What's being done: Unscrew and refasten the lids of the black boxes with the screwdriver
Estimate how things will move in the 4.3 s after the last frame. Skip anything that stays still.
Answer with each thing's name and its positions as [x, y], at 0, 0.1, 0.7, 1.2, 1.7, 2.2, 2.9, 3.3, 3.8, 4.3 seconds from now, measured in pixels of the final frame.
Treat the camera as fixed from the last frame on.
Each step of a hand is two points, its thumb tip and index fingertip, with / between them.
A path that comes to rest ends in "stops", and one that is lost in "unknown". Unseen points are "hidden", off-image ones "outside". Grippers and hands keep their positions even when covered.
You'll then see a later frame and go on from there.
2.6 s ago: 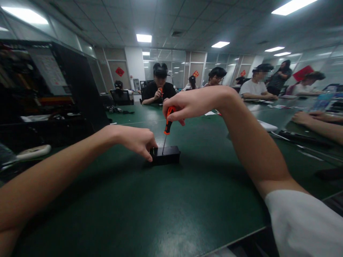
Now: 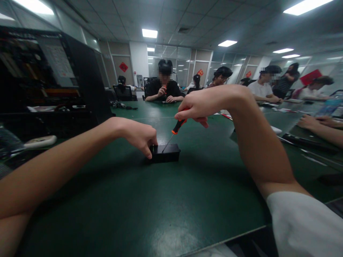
orange and black screwdriver: [177, 128] [177, 128] [177, 128] [167, 127] [166, 127] [166, 128] [176, 123] stops
right hand: [175, 120]/[188, 123] [175, 120]/[188, 123] [175, 119]/[188, 123] [167, 124]/[163, 124] [166, 127]/[158, 124] [159, 128]/[157, 127] [178, 122]/[173, 121] [179, 122]/[174, 122] [178, 123]/[174, 123] [173, 122]/[170, 121]

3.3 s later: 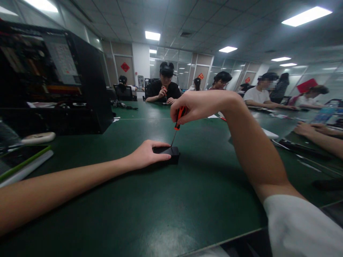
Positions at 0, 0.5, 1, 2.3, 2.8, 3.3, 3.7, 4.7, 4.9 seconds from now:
orange and black screwdriver: [177, 124] [177, 125] [175, 124] [191, 135] [195, 140] [199, 145] [203, 150] [200, 147] [190, 154]
left hand: [172, 156]/[172, 147] [172, 156]/[173, 146] [172, 156]/[172, 146] [170, 161]/[173, 153] stops
right hand: [180, 124]/[175, 124] [179, 125]/[175, 124] [174, 124]/[171, 122] [194, 138]/[188, 140] unknown

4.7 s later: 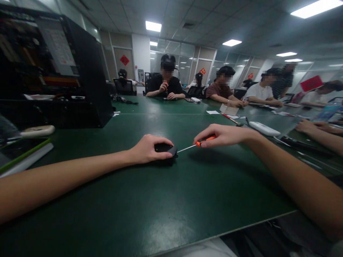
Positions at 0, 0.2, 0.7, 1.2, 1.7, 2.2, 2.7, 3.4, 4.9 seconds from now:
orange and black screwdriver: [202, 143] [191, 150] [185, 144] [180, 144] [183, 148] [182, 150] [181, 145] [176, 146] [166, 164]
black box lid: [165, 148] [164, 148] [164, 146] [163, 146] [163, 147] [160, 150] [147, 134] [149, 136] [159, 140]
left hand: [172, 156]/[172, 148] [172, 155]/[173, 147] [165, 152]/[166, 143] [166, 152]/[166, 142] [166, 150]/[165, 143] [164, 153]/[162, 146] [142, 132]/[147, 136] [146, 135]/[149, 133] [150, 140]/[154, 138]
right hand: [200, 149]/[192, 147] [190, 157]/[192, 158] [184, 148]/[184, 145] [181, 147]/[178, 144] [183, 150]/[179, 148] [183, 153]/[180, 149] [182, 149]/[178, 143] [179, 150]/[176, 145] unknown

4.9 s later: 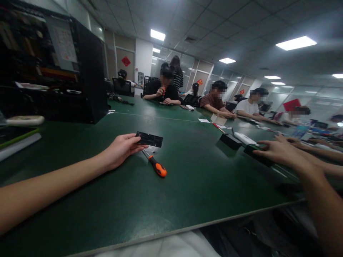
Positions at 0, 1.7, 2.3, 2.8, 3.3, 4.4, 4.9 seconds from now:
orange and black screwdriver: [154, 163] [133, 171] [127, 171] [128, 171] [127, 177] [141, 138] [150, 129]
black box lid: [150, 140] hidden [259, 155] [259, 154] [257, 152] stops
black box: [230, 141] [230, 141] [230, 141] [230, 141] [230, 141] [150, 153] [150, 155]
left hand: [141, 139]/[145, 137] [149, 148]/[153, 147] [149, 147]/[152, 148] [150, 148]/[153, 150] [124, 165]/[140, 170] [138, 142]/[140, 138] [149, 135]/[148, 130]

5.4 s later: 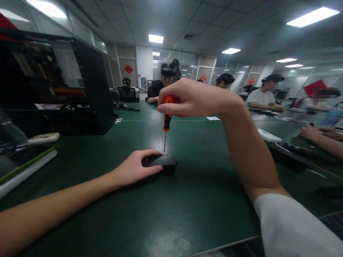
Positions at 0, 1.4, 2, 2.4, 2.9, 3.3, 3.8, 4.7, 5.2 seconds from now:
orange and black screwdriver: [167, 123] [167, 128] [166, 127] [170, 131] [169, 131] [169, 132] [161, 137] [160, 139] [158, 140]
right hand: [159, 111]/[165, 113] [164, 122]/[163, 123] [162, 122]/[163, 122] [169, 129]/[161, 130] [168, 132]/[162, 133] [167, 132]/[163, 131] [159, 138]/[155, 136] [161, 141]/[155, 144] [158, 139]/[145, 143]

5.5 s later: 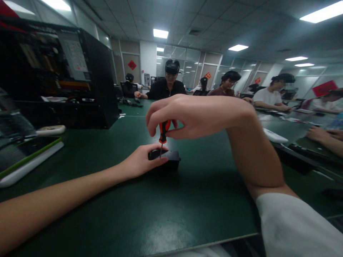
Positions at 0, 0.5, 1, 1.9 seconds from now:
orange and black screwdriver: [163, 135] [169, 134] [197, 137] [192, 138]
right hand: [166, 135]/[155, 139] [169, 135]/[168, 140] [196, 140]/[201, 139] [192, 137]/[194, 135]

